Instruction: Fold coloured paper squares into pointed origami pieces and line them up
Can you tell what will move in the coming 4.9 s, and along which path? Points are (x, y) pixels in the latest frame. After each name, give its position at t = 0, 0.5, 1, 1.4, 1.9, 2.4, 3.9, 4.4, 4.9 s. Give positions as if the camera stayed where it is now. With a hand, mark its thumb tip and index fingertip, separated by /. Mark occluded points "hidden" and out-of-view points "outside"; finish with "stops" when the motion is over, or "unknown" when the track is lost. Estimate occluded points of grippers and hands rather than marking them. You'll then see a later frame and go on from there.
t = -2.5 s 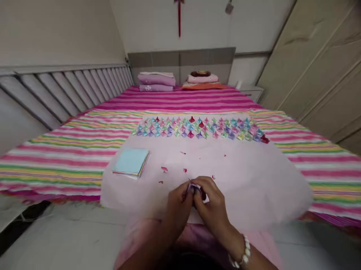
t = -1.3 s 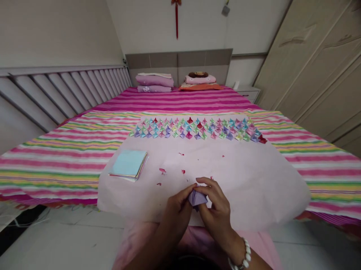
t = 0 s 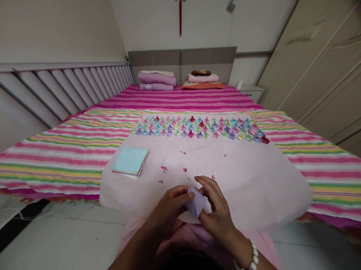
lavender folded origami paper: (196, 202) (192, 192) (195, 192) (201, 198) (194, 187) (194, 183) (191, 190) stops
left hand: (197, 193)/(199, 193) (191, 185)/(192, 187) (193, 192)/(190, 199) (196, 195)/(191, 207) (189, 187)/(187, 200) (190, 189)/(189, 201) (187, 192)/(189, 186) (189, 194)/(191, 192) (190, 195)/(193, 196)
right hand: (199, 202)/(196, 178) (195, 195)/(192, 190) (196, 191)/(199, 194) (193, 188)/(198, 195) (208, 174)/(197, 167) (195, 187)/(197, 195) (193, 193)/(198, 190) (193, 194)/(194, 191) (199, 193)/(194, 190)

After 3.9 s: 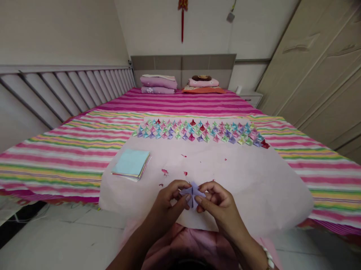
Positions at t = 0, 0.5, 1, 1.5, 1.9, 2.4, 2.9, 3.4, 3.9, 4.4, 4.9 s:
lavender folded origami paper: (193, 194) (192, 196) (192, 193) (192, 191) (191, 188) (190, 184) (196, 194) (197, 191) (194, 190) stops
left hand: (189, 195)/(191, 190) (191, 198)/(193, 195) (191, 199)/(195, 199) (197, 195)/(194, 198) (188, 183)/(185, 200) (190, 185)/(191, 198) (198, 202)/(195, 207) (185, 183)/(191, 185) (194, 192)/(192, 194) (191, 192)/(196, 190) (195, 194)/(192, 192)
right hand: (195, 197)/(200, 194) (195, 198)/(196, 195) (201, 197)/(196, 193) (195, 194)/(198, 179) (198, 189)/(199, 172) (200, 188)/(202, 171) (197, 198)/(198, 195) (198, 192)/(203, 192) (196, 192)/(197, 189) (198, 193)/(199, 189) (197, 193)/(194, 186)

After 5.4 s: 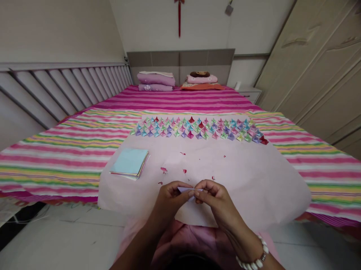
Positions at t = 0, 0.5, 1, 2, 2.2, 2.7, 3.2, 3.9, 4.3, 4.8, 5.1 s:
lavender folded origami paper: (189, 191) (190, 190) (193, 192) (194, 195) (196, 193) (195, 191) (198, 191) (195, 189) (194, 192) (195, 195) (198, 192)
left hand: (196, 191)/(193, 189) (185, 180)/(192, 189) (193, 193)/(186, 197) (191, 189)/(190, 195) (193, 188)/(192, 190) (193, 191)/(194, 183) (195, 198)/(200, 190) (192, 189)/(190, 182) (194, 185)/(191, 193) (194, 183)/(189, 195) (200, 182)/(195, 193)
right hand: (193, 191)/(195, 193) (197, 187)/(195, 190) (200, 183)/(196, 192) (193, 195)/(190, 190) (192, 191)/(192, 190) (195, 190)/(192, 186) (196, 188)/(195, 186) (194, 189)/(194, 188) (189, 201)/(195, 199) (190, 199)/(197, 207) (196, 197)/(200, 194)

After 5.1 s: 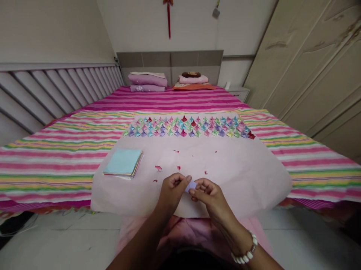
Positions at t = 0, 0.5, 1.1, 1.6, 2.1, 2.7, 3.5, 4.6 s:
lavender folded origami paper: (191, 185) (189, 182) (190, 184) (187, 185) (186, 186) (184, 183) (185, 180) (185, 187)
left hand: (191, 176)/(187, 186) (189, 186)/(182, 183) (190, 186)/(187, 184) (189, 187)/(186, 185) (183, 185)/(186, 184) (187, 187)/(180, 180) (188, 183)/(186, 189) (186, 188)/(183, 189)
right hand: (189, 190)/(192, 188) (189, 185)/(191, 177) (189, 187)/(194, 183) (187, 186)/(190, 185) (189, 189)/(189, 186) (185, 187)/(188, 175) (189, 182)/(191, 169) (185, 189)/(188, 187)

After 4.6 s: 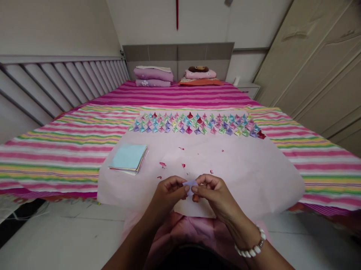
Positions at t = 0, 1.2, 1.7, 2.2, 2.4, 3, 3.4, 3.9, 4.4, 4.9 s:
lavender folded origami paper: (191, 186) (191, 175) (191, 143) (189, 131) stops
left hand: (192, 187)/(189, 188) (197, 177)/(190, 175) (189, 145)/(190, 139) (186, 130)/(187, 127) (187, 131)/(188, 130) (189, 133)/(189, 131) stops
right hand: (191, 188)/(194, 186) (193, 174)/(194, 168) (191, 141)/(194, 139) (189, 129)/(191, 129) (189, 132)/(191, 132) (189, 133)/(191, 134) (188, 132)/(191, 133) (189, 131)/(190, 132) stops

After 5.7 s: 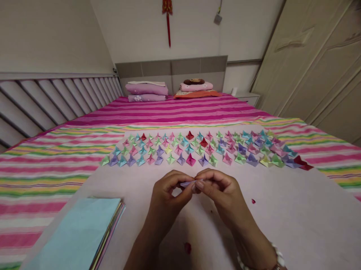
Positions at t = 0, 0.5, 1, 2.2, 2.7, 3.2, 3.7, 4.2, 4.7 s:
lavender folded origami paper: (188, 184) (193, 183) (195, 186) (194, 185) (193, 185) (194, 189) (194, 186) (195, 186) (191, 181)
left hand: (195, 184)/(197, 184) (194, 180)/(196, 182) (195, 181)/(196, 186) (191, 178)/(188, 190) (191, 176)/(188, 192) (194, 181)/(189, 195) (193, 176)/(193, 193) (190, 174)/(188, 197) (179, 168)/(186, 182)
right hand: (197, 183)/(198, 181) (198, 180)/(198, 180) (200, 179)/(200, 184) (196, 177)/(195, 182) (196, 179)/(197, 172) (195, 180)/(193, 173) (196, 176)/(192, 175) (197, 173)/(191, 174) (197, 174)/(196, 177)

